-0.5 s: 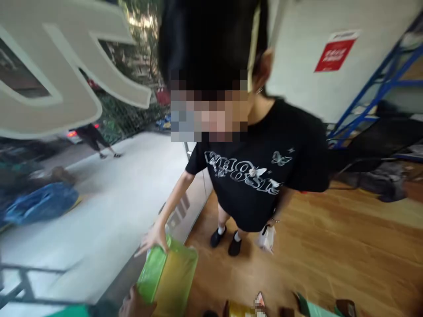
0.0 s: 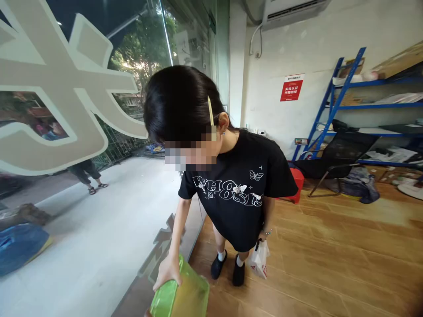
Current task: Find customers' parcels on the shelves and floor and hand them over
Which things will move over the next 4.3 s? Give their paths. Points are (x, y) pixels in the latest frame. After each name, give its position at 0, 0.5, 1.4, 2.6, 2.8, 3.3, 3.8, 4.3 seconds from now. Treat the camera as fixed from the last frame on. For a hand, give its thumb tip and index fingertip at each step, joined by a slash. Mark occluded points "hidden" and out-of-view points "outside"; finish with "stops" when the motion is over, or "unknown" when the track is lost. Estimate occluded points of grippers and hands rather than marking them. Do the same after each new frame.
green and yellow plastic-wrapped parcel: hidden (175, 281) (324, 113) stops
smartphone with bright white screen: hidden outside (266, 254) (259, 180) (261, 176) (283, 176) (338, 170) (326, 152)

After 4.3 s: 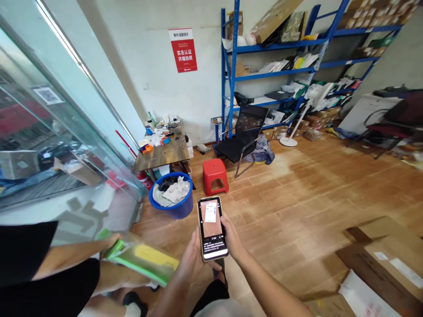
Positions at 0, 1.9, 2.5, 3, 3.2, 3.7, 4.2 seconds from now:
smartphone with bright white screen: (212, 229) hidden (205, 156) (204, 163) (203, 164) (200, 162) (197, 165)

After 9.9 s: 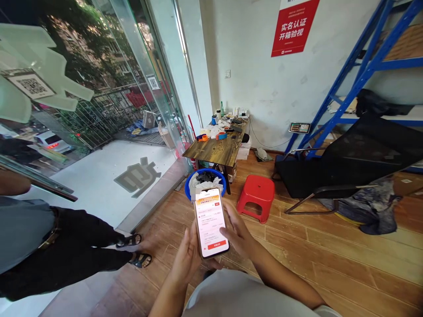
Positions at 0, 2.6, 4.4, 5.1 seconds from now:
smartphone with bright white screen: (211, 223) (276, 161) (234, 143) (234, 143)
black smartphone with dim pinkish screen: (236, 129) (236, 129) (239, 128) (248, 128)
left hand: (187, 226)/(200, 215) (287, 129)/(289, 130) (248, 113)/(246, 114) (252, 98)/(250, 100)
right hand: (220, 232)/(219, 200) (300, 117)/(295, 122) (244, 110)/(243, 109) (258, 95)/(254, 95)

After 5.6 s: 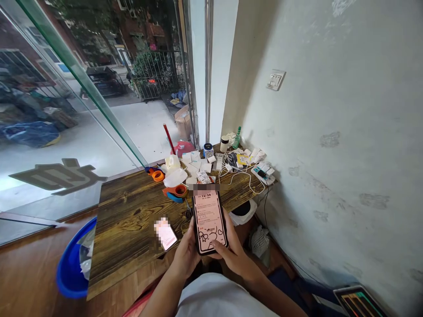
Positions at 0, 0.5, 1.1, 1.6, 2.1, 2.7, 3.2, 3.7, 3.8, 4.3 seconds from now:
black smartphone with dim pinkish screen: (210, 220) (196, 213) (198, 212) (194, 215) (193, 219) stops
left hand: (192, 225)/(199, 211) (181, 220)/(189, 206) (184, 218)/(190, 203) (178, 222)/(187, 207) (177, 224)/(187, 210) (174, 228)/(187, 212) (175, 227)/(187, 212) stops
right hand: (215, 241)/(222, 208) (202, 234)/(212, 202) (210, 212)/(212, 186) (201, 223)/(198, 196) (201, 211)/(200, 205) (199, 213)/(199, 209) (206, 211)/(201, 209) (206, 211)/(204, 210) (202, 216)/(203, 209) (207, 215)/(201, 208)

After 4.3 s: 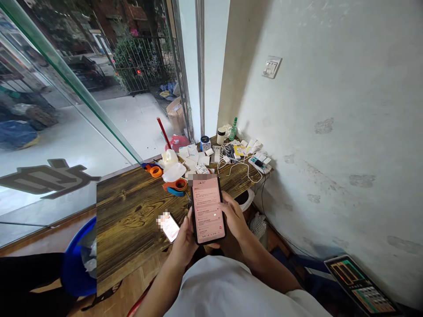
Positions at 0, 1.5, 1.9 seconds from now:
right hand: (218, 202)/(211, 197) (223, 217)/(218, 182) (221, 212)/(218, 179)

